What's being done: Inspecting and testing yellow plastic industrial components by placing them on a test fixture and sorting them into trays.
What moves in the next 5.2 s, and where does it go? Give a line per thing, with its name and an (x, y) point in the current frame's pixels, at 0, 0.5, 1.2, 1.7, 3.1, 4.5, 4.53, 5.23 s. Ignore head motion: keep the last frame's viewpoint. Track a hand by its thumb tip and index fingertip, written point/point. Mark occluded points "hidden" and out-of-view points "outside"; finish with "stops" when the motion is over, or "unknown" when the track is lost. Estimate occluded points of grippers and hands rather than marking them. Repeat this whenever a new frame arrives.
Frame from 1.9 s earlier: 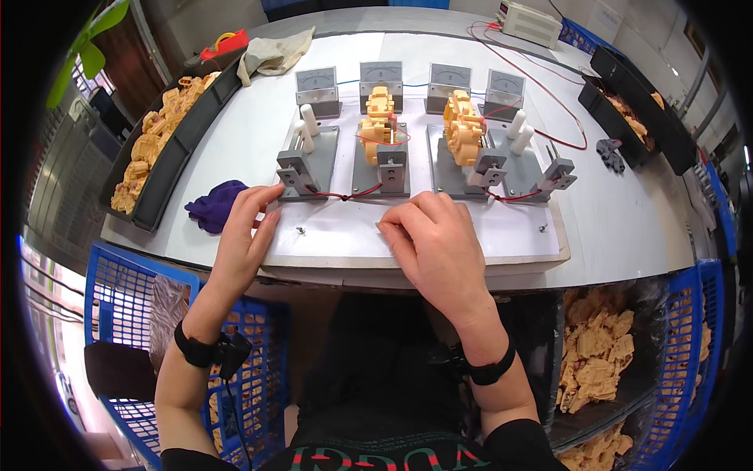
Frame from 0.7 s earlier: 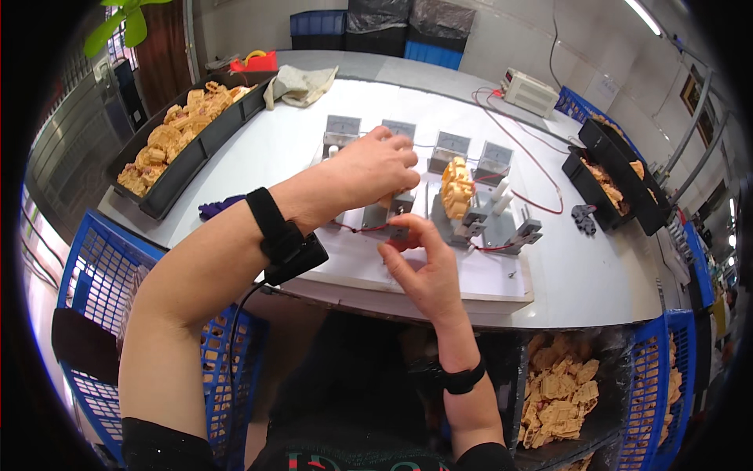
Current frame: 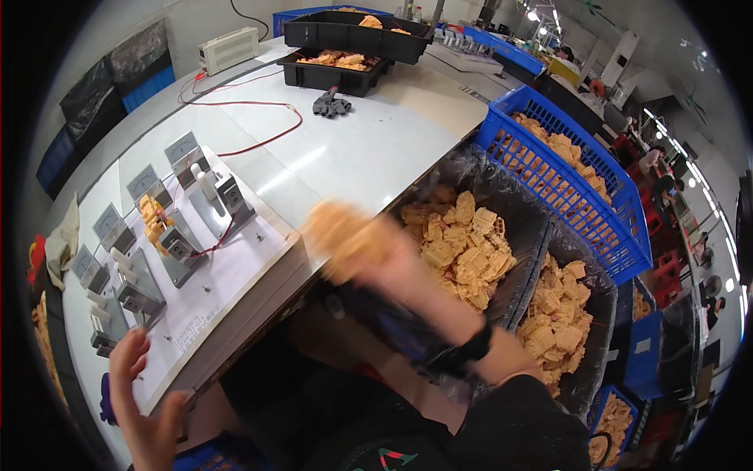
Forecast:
left hand: (175, 398)/(129, 330) (124, 411)/(106, 388) (139, 391)/(127, 367) (140, 398)/(126, 374) unknown
right hand: (345, 259)/(346, 227) (539, 122)/(530, 123) (268, 273)/(255, 258) (225, 282)/(224, 276) (222, 288)/(222, 283) (233, 283)/(231, 278) (237, 279)/(235, 274) (239, 268)/(237, 264)

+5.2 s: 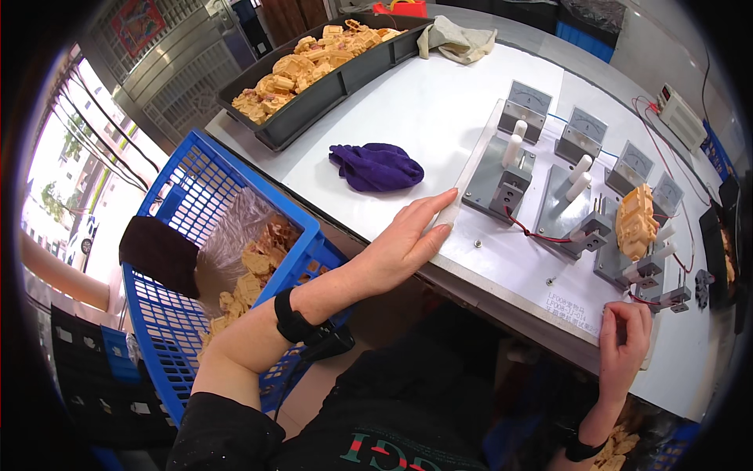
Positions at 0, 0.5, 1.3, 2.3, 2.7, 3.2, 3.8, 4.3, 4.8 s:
yellow plastic gearbox: (635, 221) (635, 221) (635, 221) (635, 221) (635, 221) (635, 221) (635, 221) (670, 266) (623, 408)
left hand: (444, 231)/(453, 191) (443, 230)/(451, 191) (429, 221)/(439, 188) (425, 220)/(435, 187) (426, 220)/(435, 186) (412, 200)/(421, 157) (603, 221)/(662, 211) (646, 263)/(683, 259) (420, 250)/(450, 153)
right hand: (610, 315)/(613, 312) (612, 310)/(614, 309) (602, 306)/(607, 305) (598, 307)/(604, 304) (599, 309)/(605, 309) (600, 309)/(615, 303) (618, 283)/(642, 260) (616, 312)/(673, 291) (619, 417)/(628, 410)

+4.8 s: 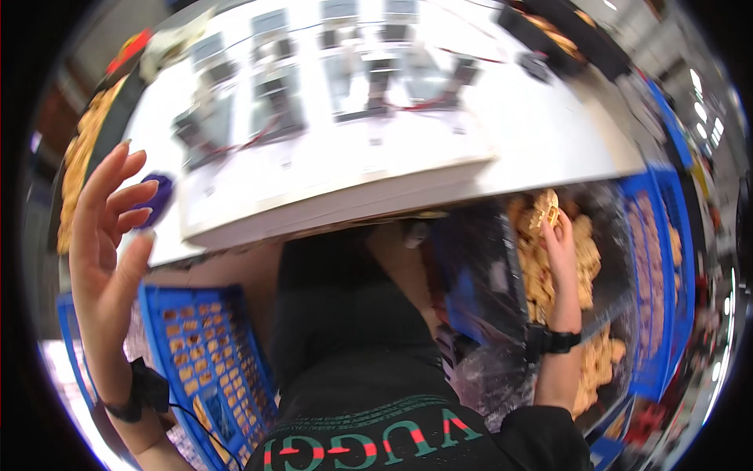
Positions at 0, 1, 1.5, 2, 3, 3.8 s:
yellow plastic gearbox: hidden hidden (94, 334) (120, 171) (175, 81) (200, 92)
left hand: (146, 237)/(127, 158) (209, 341)/(196, 337) (96, 341)/(99, 318) (120, 169)/(144, 152) (185, 78)/(178, 65) (194, 106)/(208, 78)
right hand: (546, 221)/(553, 210) (561, 148)/(558, 139) (271, 156)/(263, 114) (222, 176)/(219, 143) (203, 188)/(206, 153) (202, 181)/(207, 143)

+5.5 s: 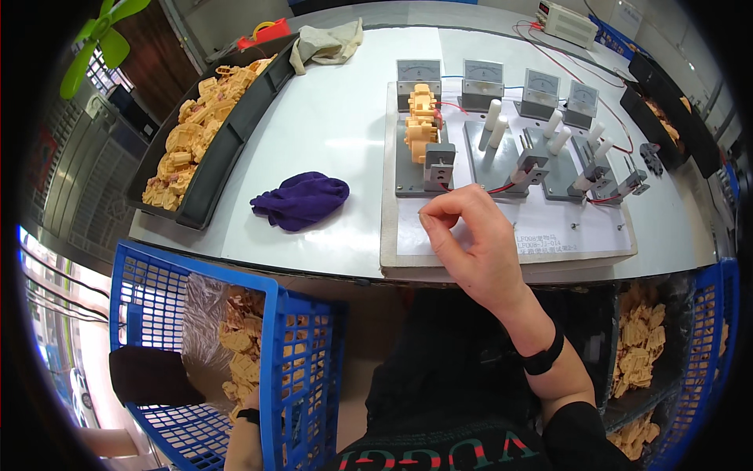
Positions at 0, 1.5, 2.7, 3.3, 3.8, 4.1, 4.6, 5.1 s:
yellow plastic gearbox: hidden (528, 149) (455, 76) (483, 93) (494, 119) (498, 127) stops
left hand: (281, 382)/(276, 376) (521, 133)/(484, 82) (450, 46)/(441, 56) (487, 74)/(467, 72) (497, 125)/(484, 107) (356, 151)/(352, 97) (199, 268)/(200, 266) (276, 379)/(273, 374)
right hand: (426, 226)/(429, 220) (549, 191)/(557, 136) (503, 210)/(514, 183) (506, 211)/(520, 185) (510, 204)/(523, 175) (515, 203)/(523, 198) (501, 223)/(507, 219) (513, 222)/(514, 219)

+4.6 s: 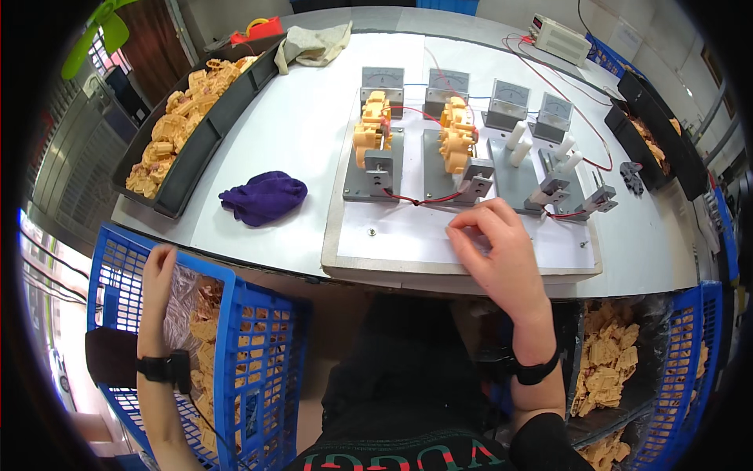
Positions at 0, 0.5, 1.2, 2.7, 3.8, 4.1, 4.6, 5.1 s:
yellow plastic gearbox: hidden hidden hidden (312, 168) (516, 133) (516, 115) (478, 90) (500, 84)
left hand: (173, 256)/(174, 254) (241, 372)/(239, 367) (244, 387)/(243, 382) (218, 174)/(282, 152) (443, 61)/(486, 91) (448, 62)/(490, 85) (454, 46)/(470, 81) (510, 55)/(483, 60)
right hand: (453, 233)/(460, 229) (467, 233)/(469, 229) (482, 123)/(485, 113) (546, 196)/(558, 171) (543, 203)/(553, 185) (543, 201)/(552, 183) (540, 206)/(546, 198) (541, 210)/(547, 203)

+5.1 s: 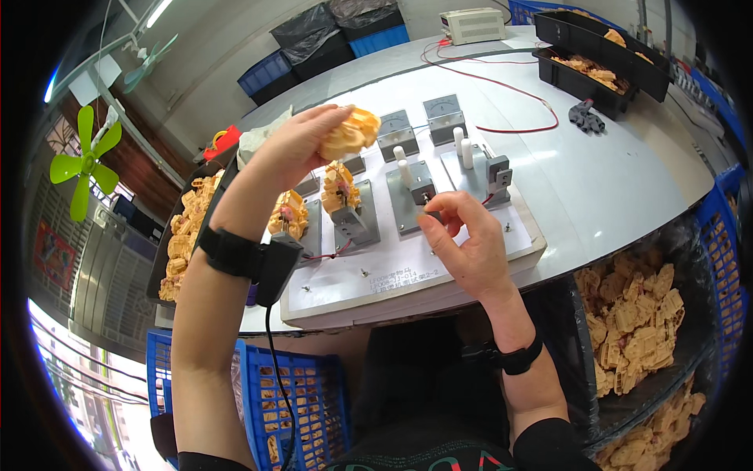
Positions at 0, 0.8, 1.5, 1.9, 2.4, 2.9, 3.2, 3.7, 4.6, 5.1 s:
yellow plastic gearbox: (348, 133) (404, 169) stops
purple cloth: (227, 289) (227, 289) (227, 289) (261, 285) (299, 342) (279, 341) (225, 372) (218, 343) (229, 371) (232, 368)
left hand: (346, 104)/(346, 113) (414, 158)/(400, 144) (255, 278)/(265, 272) (263, 294)/(260, 279) (313, 343)/(321, 309) (322, 378)/(300, 335) (298, 398)/(273, 316) (225, 302)/(277, 282) (308, 378)/(332, 361) (302, 367)/(343, 353)
right hand: (422, 222)/(430, 212) (418, 223)/(428, 208) (437, 231)/(444, 230) (448, 230)/(452, 227) (345, 344)/(336, 291) (331, 324)/(346, 304) (264, 375)/(283, 360) (287, 373)/(295, 342) (258, 377)/(243, 316) (240, 329)/(270, 301)

